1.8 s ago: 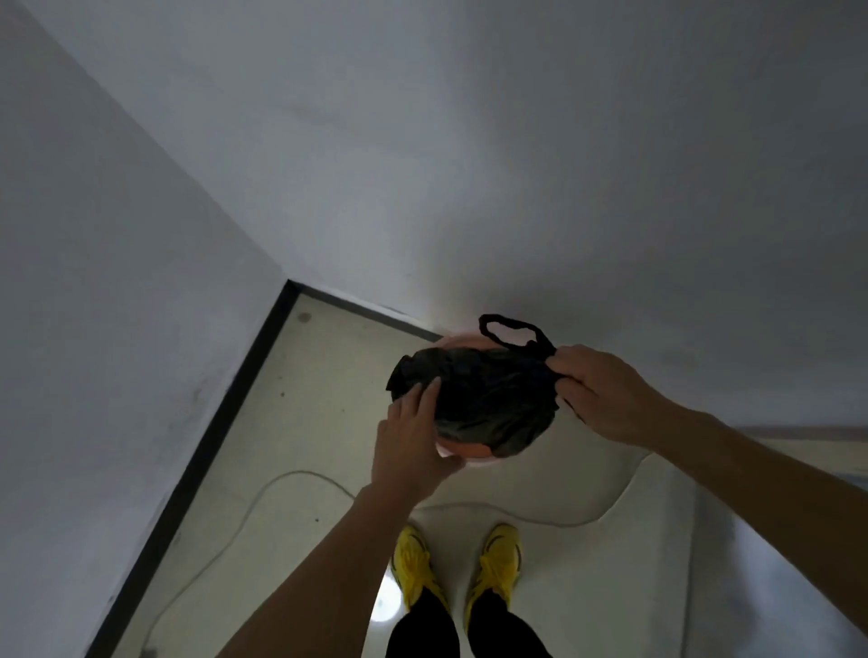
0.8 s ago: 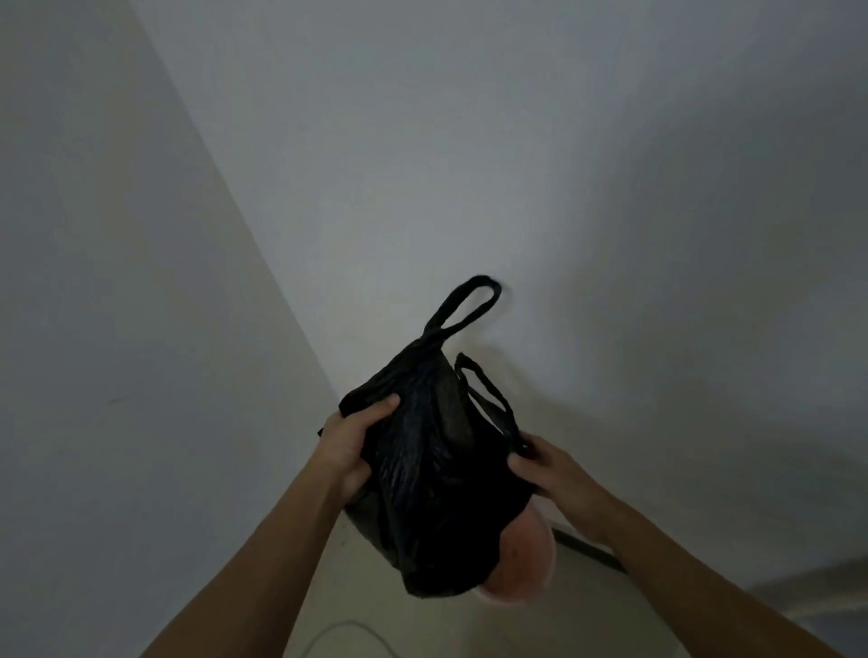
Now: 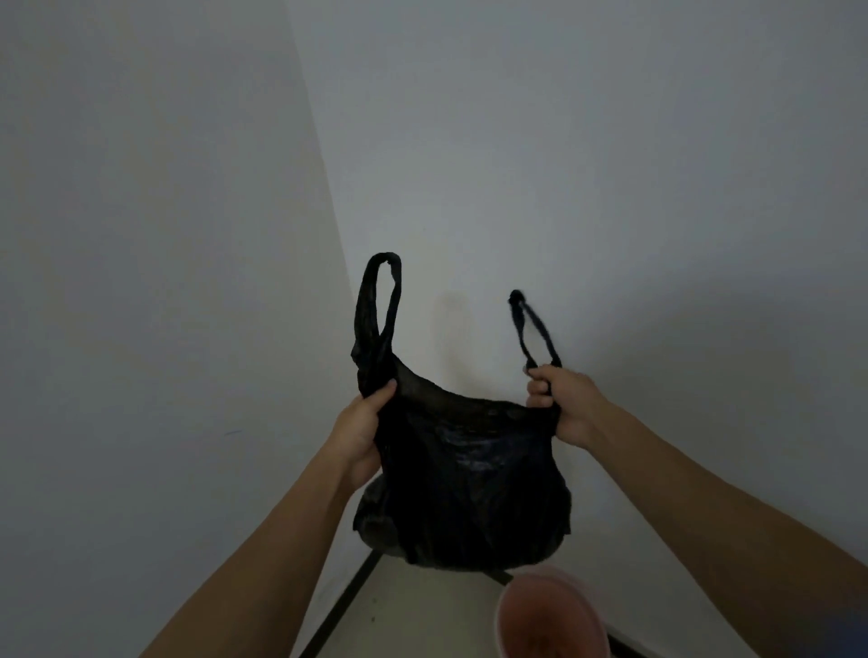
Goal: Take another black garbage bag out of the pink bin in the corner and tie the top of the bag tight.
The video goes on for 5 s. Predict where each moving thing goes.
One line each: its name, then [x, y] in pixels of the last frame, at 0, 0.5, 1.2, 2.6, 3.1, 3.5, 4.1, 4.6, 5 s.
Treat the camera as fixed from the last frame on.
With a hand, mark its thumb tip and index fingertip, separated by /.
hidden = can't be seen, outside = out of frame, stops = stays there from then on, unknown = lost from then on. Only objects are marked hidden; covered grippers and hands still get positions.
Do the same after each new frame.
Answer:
black garbage bag: [464, 486] [441, 526] [452, 529] [404, 549] [415, 495] [382, 504] [400, 502] [393, 504] [397, 563]
left hand: [398, 382]/[410, 383] [430, 416]/[422, 433] [416, 423]/[427, 437] [374, 410]/[361, 416] [295, 427]/[313, 447] [280, 407]/[278, 428] [387, 418]/[379, 433] [314, 394]/[334, 425] [273, 351]/[271, 363]
right hand: [528, 374]/[527, 375] [488, 428]/[492, 418] [473, 377]/[458, 404] [445, 367]/[436, 385] [520, 361]/[508, 382] [546, 369]/[543, 383] [476, 376]/[477, 387] [399, 341]/[389, 350] [342, 437]/[370, 455]

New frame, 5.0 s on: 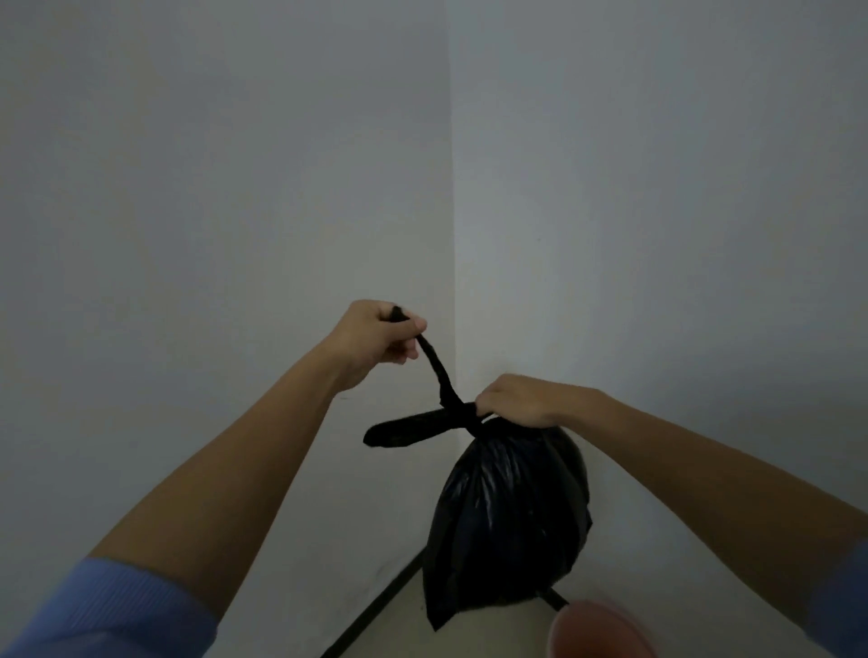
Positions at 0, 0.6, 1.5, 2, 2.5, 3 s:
black garbage bag: [507, 522] [484, 536] [471, 477] [504, 472] [460, 471] [471, 499]
left hand: [424, 325]/[421, 334] [430, 411]/[434, 420] [472, 406]/[467, 417] [489, 412]/[485, 426] [486, 353]/[489, 352] [439, 355]/[439, 364]
right hand: [466, 408]/[486, 429] [488, 406]/[496, 434] [521, 398]/[525, 388] [529, 345]/[546, 351] [510, 359]/[534, 363] [529, 334]/[529, 357]

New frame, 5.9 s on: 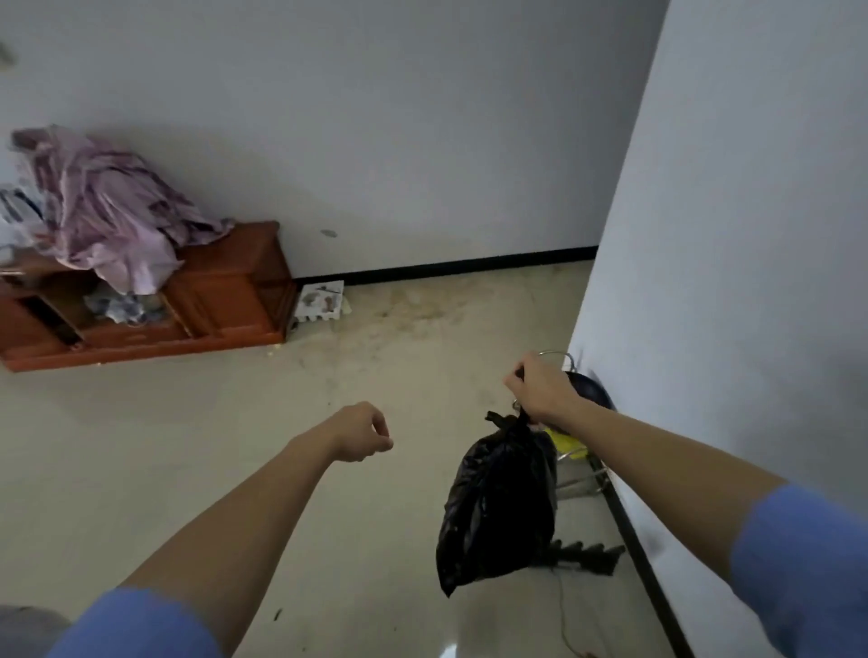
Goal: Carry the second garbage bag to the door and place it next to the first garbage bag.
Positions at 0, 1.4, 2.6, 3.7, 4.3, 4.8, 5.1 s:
black garbage bag: [499, 505] [501, 215] [629, 173] [618, 235] [623, 223] stops
left hand: [390, 441]/[385, 444] [450, 173]/[448, 177] [595, 146]/[593, 150] [603, 216]/[601, 219] [611, 203]/[609, 205] [624, 148]/[622, 151] [618, 119]/[616, 122]
right hand: [507, 374]/[518, 379] [517, 182]/[522, 186] [640, 157]/[644, 156] [630, 226]/[629, 227] [635, 213]/[637, 215] [659, 153]/[660, 159] [658, 123]/[658, 128]

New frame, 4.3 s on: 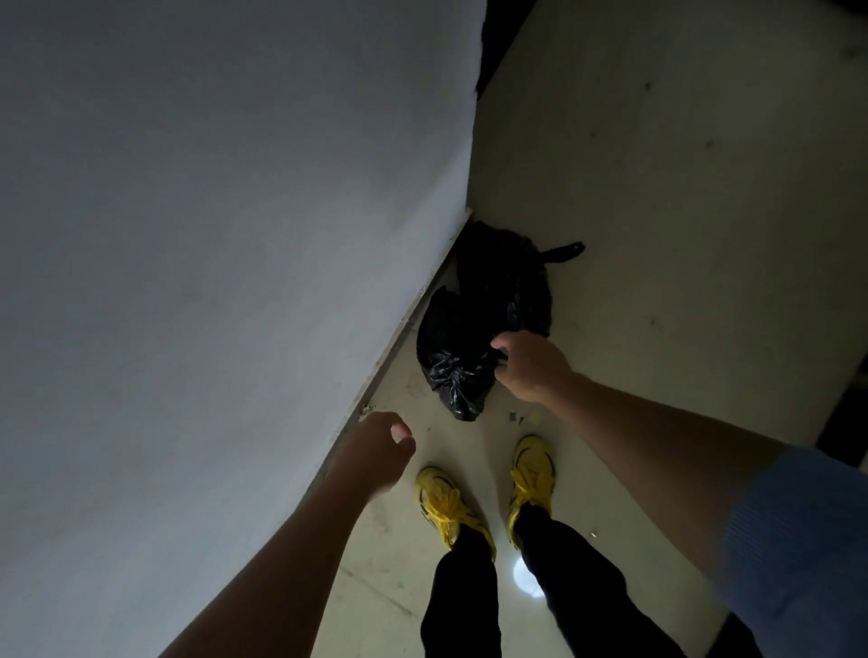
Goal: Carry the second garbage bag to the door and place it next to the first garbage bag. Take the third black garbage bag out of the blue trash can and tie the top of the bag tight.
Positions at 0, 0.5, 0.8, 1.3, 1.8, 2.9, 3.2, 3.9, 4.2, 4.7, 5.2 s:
black garbage bag: [454, 353] [467, 391] [467, 391] hidden hidden hidden hidden hidden hidden hidden hidden
left hand: [411, 435]/[411, 438] [314, 647]/[315, 612] unknown
right hand: [497, 366]/[494, 338] [655, 436]/[638, 396] unknown

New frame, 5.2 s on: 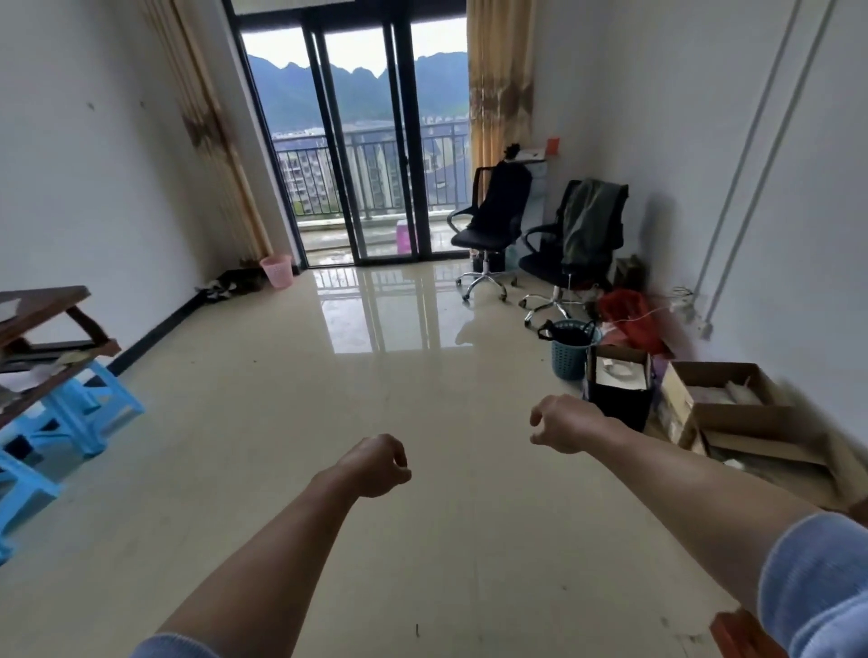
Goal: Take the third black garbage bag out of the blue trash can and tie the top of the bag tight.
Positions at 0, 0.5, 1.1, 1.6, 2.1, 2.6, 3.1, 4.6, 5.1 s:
black garbage bag: [570, 335] [570, 335] [570, 335] [570, 335] [570, 335] [570, 335] [570, 333] [522, 228] [503, 182]
left hand: [409, 471]/[403, 474] [459, 315]/[456, 320] [491, 250]/[489, 254] [517, 220]/[516, 224] [550, 233]/[549, 237] [560, 273]/[559, 277] [558, 329]/[553, 327] [518, 208]/[516, 211] [500, 150]/[500, 152]
right hand: [528, 438]/[533, 423] [535, 315]/[542, 315] [545, 250]/[549, 253] [558, 233]/[563, 236] [587, 252]/[588, 257] [593, 291]/[596, 296] [590, 327]/[593, 335] [563, 203]/[562, 206] [535, 143]/[547, 153]

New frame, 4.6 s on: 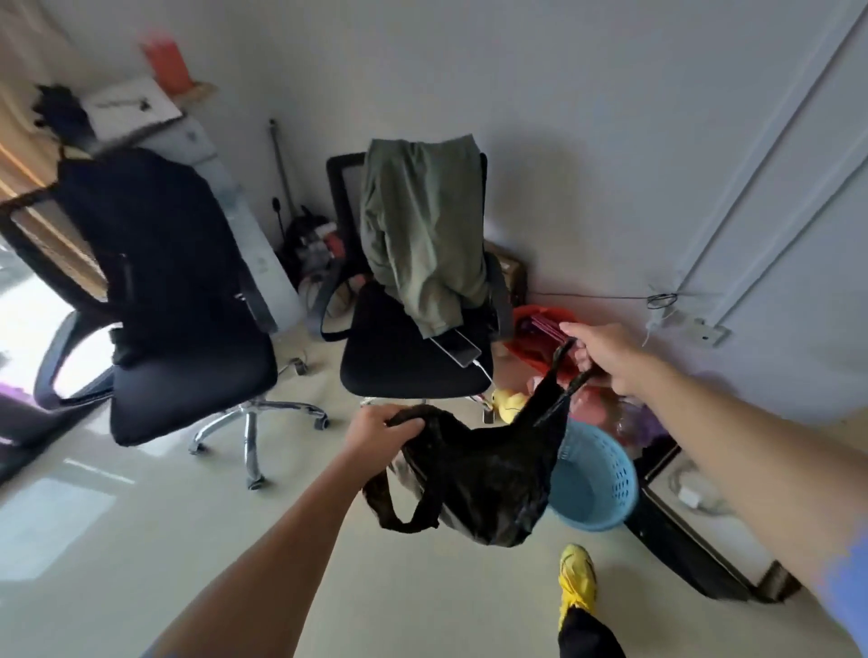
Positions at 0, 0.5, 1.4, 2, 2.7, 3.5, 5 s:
black garbage bag: [486, 475] [336, 426] [240, 419] [227, 510] [241, 536] [259, 522] [206, 433]
left hand: [419, 424]/[418, 436] [169, 297]/[189, 311] outside [98, 422]/[118, 387] [129, 414]/[114, 401] [121, 432]/[145, 428] outside
right hand: [557, 325]/[575, 345] [412, 177]/[443, 186] [234, 254]/[219, 272] [70, 351]/[117, 376] [69, 355]/[167, 381] [134, 288]/[143, 350] [216, 265]/[186, 285]

